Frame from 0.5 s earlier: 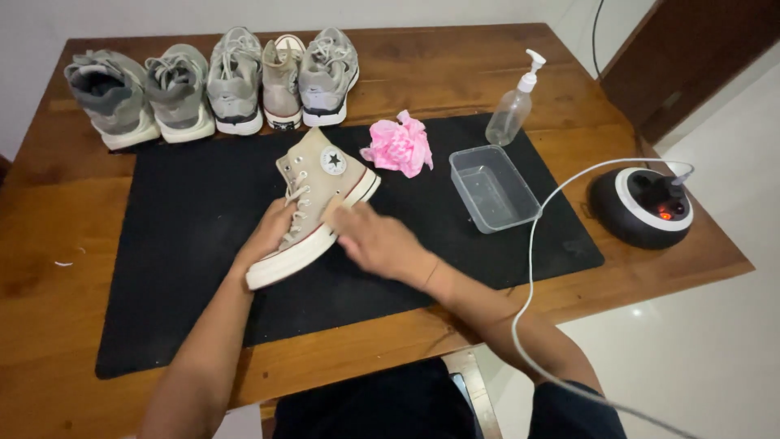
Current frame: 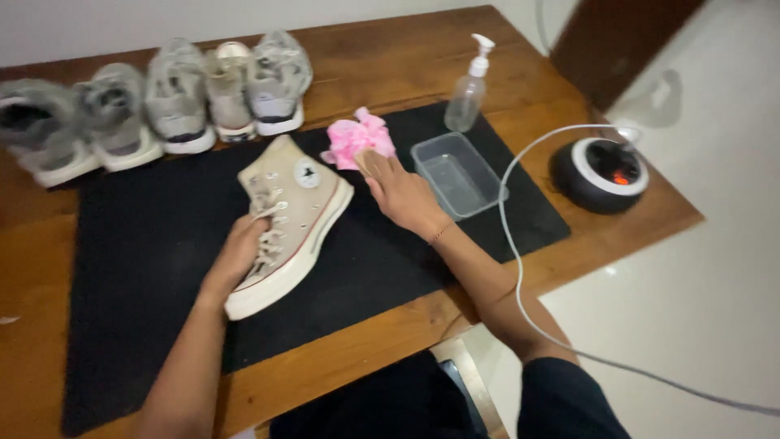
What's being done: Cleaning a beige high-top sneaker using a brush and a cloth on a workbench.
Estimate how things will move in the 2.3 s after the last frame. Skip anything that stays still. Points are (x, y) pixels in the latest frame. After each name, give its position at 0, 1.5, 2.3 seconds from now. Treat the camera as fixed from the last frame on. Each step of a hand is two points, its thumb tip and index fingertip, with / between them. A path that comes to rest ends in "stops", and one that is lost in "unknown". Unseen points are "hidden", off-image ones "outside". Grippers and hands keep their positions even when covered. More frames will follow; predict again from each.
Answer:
beige high-top sneaker: (290, 226) (317, 248) (317, 249)
small wooden shoe brush: (372, 166) (366, 184) (374, 186)
left hand: (275, 221)/(282, 225) (309, 247)/(319, 222) (330, 203)/(334, 221)
right hand: (366, 181)/(371, 155) (381, 209)/(370, 184) (386, 208)/(377, 179)

